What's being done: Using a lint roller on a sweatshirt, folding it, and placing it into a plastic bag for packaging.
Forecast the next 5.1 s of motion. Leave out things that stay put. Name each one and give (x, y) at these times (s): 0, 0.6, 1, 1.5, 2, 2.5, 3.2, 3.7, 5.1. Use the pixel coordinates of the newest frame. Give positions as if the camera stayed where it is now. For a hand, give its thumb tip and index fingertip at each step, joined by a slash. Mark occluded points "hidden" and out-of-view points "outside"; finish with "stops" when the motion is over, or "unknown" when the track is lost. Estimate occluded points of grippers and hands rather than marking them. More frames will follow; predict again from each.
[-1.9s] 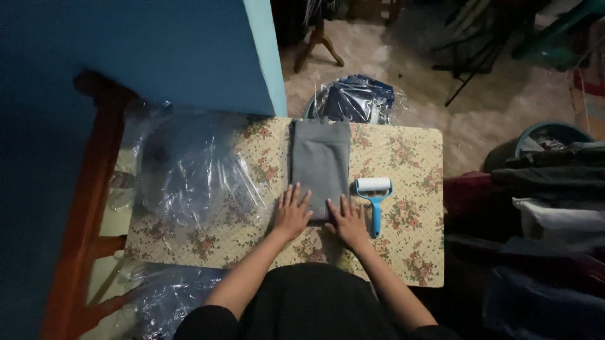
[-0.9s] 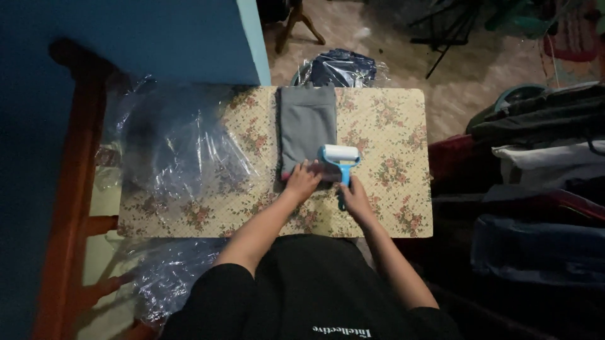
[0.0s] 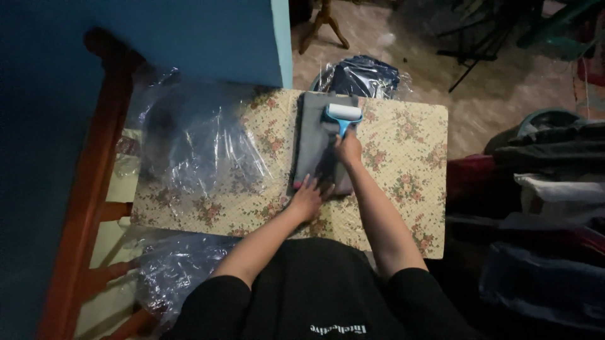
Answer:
folded gray printed sweatshirt: (323, 144) (323, 144) (323, 144) (323, 144) (323, 144) (326, 147) (324, 158) (324, 176) (329, 155)
blue lint roller: (343, 123) (318, 156) (327, 109) (319, 178) (329, 110) (385, 163) (385, 168) stops
left hand: (321, 214)/(318, 199) (311, 215)/(307, 199) (323, 221)/(328, 191) (317, 208)/(318, 203) (324, 226)/(327, 194) (309, 187)/(292, 178) (319, 191)/(312, 177) (332, 207)/(327, 197) (311, 190)/(297, 179)
right hand: (338, 136)/(344, 134) (316, 176)/(321, 167) (322, 125)/(327, 121) (317, 198)/(325, 190) (326, 126)/(332, 122) (378, 178)/(385, 175) (326, 177)/(341, 160) (321, 178)/(320, 158) (353, 196)/(362, 186)

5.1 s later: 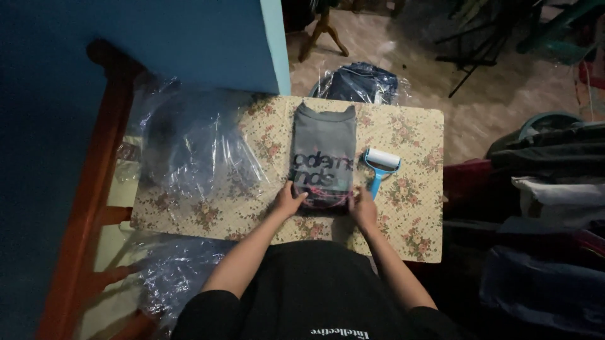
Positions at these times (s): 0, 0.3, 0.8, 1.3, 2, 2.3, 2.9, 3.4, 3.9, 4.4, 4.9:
blue lint roller: (381, 169) (380, 168) (330, 192) (344, 134) (307, 167) (307, 138) (311, 197) (365, 164) (384, 176) stops
left hand: (305, 192)/(293, 182) (326, 218)/(325, 194) (319, 222)/(321, 209) (318, 227)/(329, 203) (316, 230)/(317, 204) (319, 233)/(327, 205) (302, 205)/(297, 201) (298, 208)/(293, 203) (281, 210)/(282, 209) (203, 211)/(197, 207) (204, 224)/(192, 219)
right hand: (348, 197)/(356, 188) (368, 186)/(381, 178) (326, 212)/(332, 207) (340, 148)/(346, 149) (304, 189)/(311, 179) (301, 157)/(310, 156) (311, 217)/(318, 205) (359, 184)/(364, 181) (365, 187)/(381, 173) (232, 198)/(224, 176) (206, 203)/(189, 176)

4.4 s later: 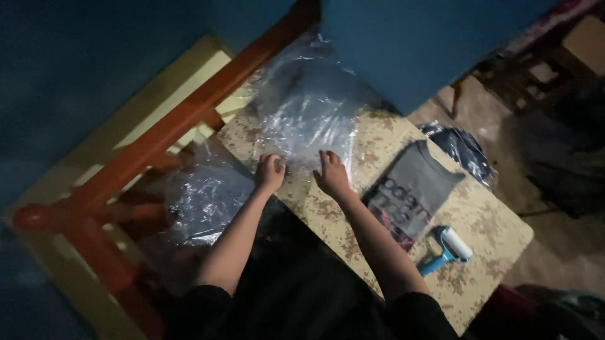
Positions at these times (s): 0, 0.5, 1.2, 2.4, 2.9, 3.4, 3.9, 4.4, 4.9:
clear plastic bag: (307, 118) (310, 114) (307, 115) (334, 146) (407, 213) (406, 211) (403, 209) (413, 202) (399, 207)
left hand: (284, 166)/(279, 159) (278, 177)/(270, 165) (273, 150)/(270, 154) (331, 164)/(331, 165) (394, 213)/(396, 216) (365, 175)/(370, 170) (367, 167)/(389, 159) (405, 211)/(402, 196) (393, 205)/(390, 204)
right hand: (314, 173)/(321, 151) (287, 161)/(290, 130) (285, 163)/(287, 156) (344, 216)/(347, 211) (436, 228)/(426, 230) (454, 249)/(467, 233) (426, 248)/(425, 238) (409, 226)/(408, 215) (402, 227)/(404, 222)

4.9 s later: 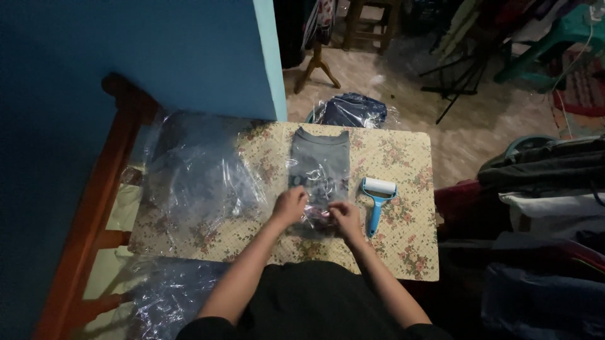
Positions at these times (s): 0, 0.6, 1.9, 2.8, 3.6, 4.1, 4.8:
folded gray printed sweatshirt: (319, 179) (319, 179) (328, 191) (313, 189) (314, 190) (317, 191) (351, 198)
clear plastic bag: (312, 196) (285, 208) (271, 214) (262, 206) (265, 213) (271, 213) (278, 198)
left hand: (308, 198)/(306, 199) (277, 187)/(279, 186) (279, 212)/(279, 210) (285, 216)/(284, 216) (265, 201)/(265, 203) (270, 196)/(269, 197) (278, 181)/(283, 176)
right hand: (329, 209)/(327, 204) (334, 212)/(350, 204) (343, 205)/(350, 191) (300, 201)/(326, 178) (319, 199)/(326, 176) (322, 201)/(333, 178) (346, 211)/(359, 193)

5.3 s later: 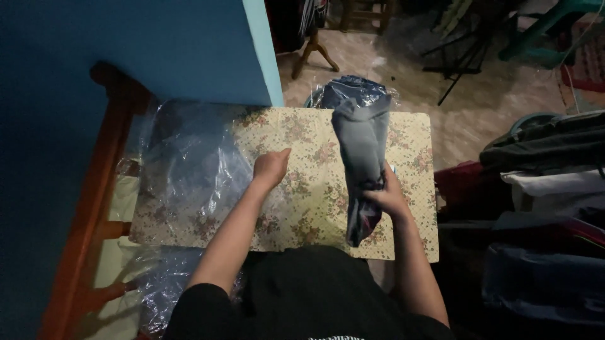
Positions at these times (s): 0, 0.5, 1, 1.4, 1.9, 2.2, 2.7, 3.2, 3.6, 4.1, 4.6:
folded gray printed sweatshirt: (362, 168) (335, 187) (344, 186) (315, 172) (322, 180) (316, 182) (312, 170) (312, 170) (309, 174) (304, 174) (295, 172)
clear plastic bag: (279, 184) (283, 163) (292, 163) (298, 162) (313, 165) (315, 173) (313, 168) (313, 169) (310, 172) (308, 173) (303, 170)
left hand: (284, 157)/(289, 153) (293, 144)/(300, 141) (304, 157)/(306, 153) (346, 178)/(352, 174) (304, 167)/(275, 157) (316, 182)/(310, 187) (296, 199)/(292, 193) (298, 201)/(290, 192) (299, 193)/(283, 191) (298, 194)/(286, 191) (305, 202)/(281, 190)
right hand: (358, 194)/(367, 159) (344, 215)/(344, 176) (342, 206)/(349, 175) (330, 195)/(336, 180) (315, 196)/(336, 170) (311, 192)/(332, 169) (313, 185)/(326, 162) (333, 205)/(314, 188) (329, 195)/(331, 173) (308, 185)/(318, 158) (302, 178)/(313, 153)

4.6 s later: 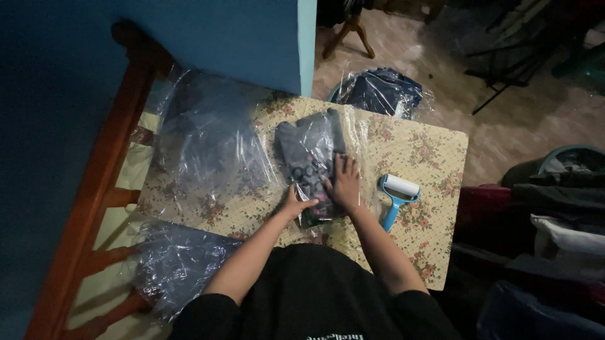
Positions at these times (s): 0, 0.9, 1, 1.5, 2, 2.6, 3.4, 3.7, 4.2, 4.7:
left hand: (319, 202)/(295, 183) (290, 220)/(298, 190) (298, 228)/(311, 202) (293, 229)/(310, 209) (308, 237)/(321, 221) (314, 236)/(321, 222) (316, 231)/(318, 227) (312, 233)/(316, 219) (283, 221)/(280, 188) (290, 220)/(286, 188)
right hand: (321, 179)/(337, 155) (336, 212)/(349, 194) (320, 214)/(333, 188) (340, 239)/(341, 216) (354, 236)/(340, 224) (349, 231)/(344, 226) (346, 236)/(349, 234) (354, 222)/(368, 220) (365, 224)/(365, 226) (364, 230)/(364, 230)

